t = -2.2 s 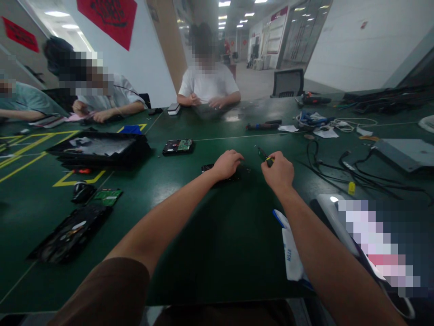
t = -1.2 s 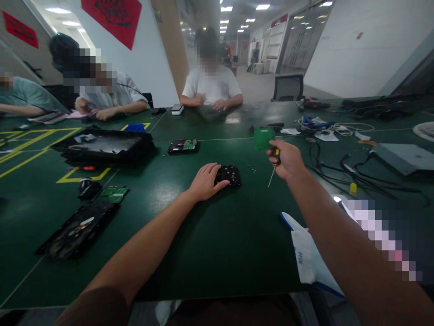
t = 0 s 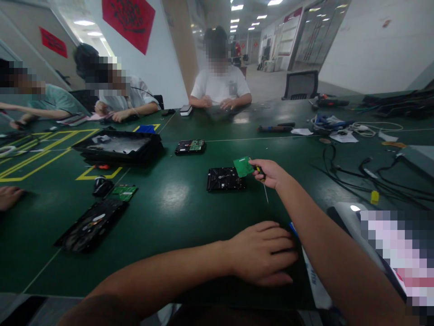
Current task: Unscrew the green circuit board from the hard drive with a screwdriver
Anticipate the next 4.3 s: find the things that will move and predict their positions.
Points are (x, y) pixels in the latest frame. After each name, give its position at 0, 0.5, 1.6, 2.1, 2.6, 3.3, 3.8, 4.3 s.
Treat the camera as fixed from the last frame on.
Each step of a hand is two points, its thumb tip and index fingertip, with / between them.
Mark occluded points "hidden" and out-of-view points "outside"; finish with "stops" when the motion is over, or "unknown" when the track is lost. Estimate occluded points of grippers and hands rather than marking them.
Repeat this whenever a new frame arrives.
green circuit board: (243, 167) (238, 169) (237, 177) (238, 176) (240, 175) (236, 181) stops
yellow and black screwdriver: (262, 179) (260, 181) (256, 186) (271, 170) (265, 174) (272, 177) (275, 179) (275, 179)
left hand: (289, 280)/(294, 253) (236, 187)/(220, 165) (237, 192)/(226, 168) (242, 195)/(242, 177) (252, 188)/(243, 178) (231, 195)/(237, 185) stops
right hand: (248, 163)/(252, 162) (244, 166)/(245, 160) (242, 175)/(244, 169) (261, 162)/(260, 160) (258, 171)/(259, 163) (259, 171)/(260, 170) (267, 169)/(264, 167) (262, 172)/(263, 173)

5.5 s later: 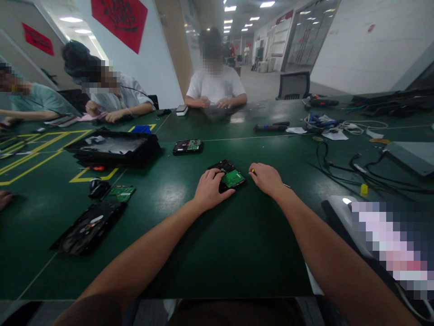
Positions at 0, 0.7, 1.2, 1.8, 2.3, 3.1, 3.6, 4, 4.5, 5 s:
black hard drive: (226, 176) (226, 172) (227, 175) (225, 179) (232, 185) (235, 192) stops
green circuit board: (233, 179) (226, 179) (220, 183) (216, 179) (223, 180) (227, 183) stops
yellow and black screwdriver: (264, 177) (263, 177) (263, 176) (263, 176) (262, 176) (252, 182) stops
left hand: (233, 190)/(227, 174) (233, 185)/(225, 171) (222, 190)/(227, 181) (226, 184)/(215, 170) (226, 190)/(228, 176) stops
right hand: (251, 172)/(250, 172) (251, 173)/(249, 172) (252, 172)/(250, 171) (252, 172)/(250, 170) (251, 171)/(249, 170) (239, 180)/(237, 181) stops

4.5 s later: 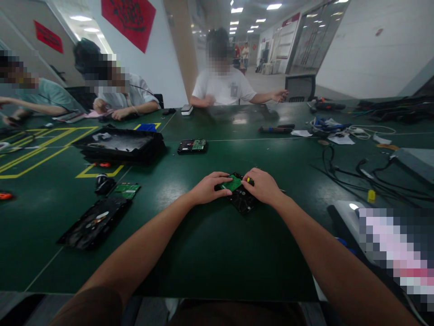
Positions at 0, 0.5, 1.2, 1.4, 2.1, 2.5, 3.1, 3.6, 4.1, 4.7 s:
black hard drive: (241, 193) (241, 193) (241, 192) (242, 192) (246, 188) (246, 188) (245, 186) (247, 183) stops
yellow and black screwdriver: (257, 184) (257, 183) (262, 171) (270, 164) (271, 161) (277, 151) (260, 143) (252, 151) (252, 153) (252, 156)
right hand: (243, 180)/(244, 181) (244, 178)/(244, 179) (256, 170)/(254, 161) (264, 161)/(265, 150) (267, 161)/(270, 144) (272, 151)/(283, 132) (256, 143)/(260, 127) (249, 147)/(247, 144) (250, 149)/(248, 146) (252, 153)/(246, 146)

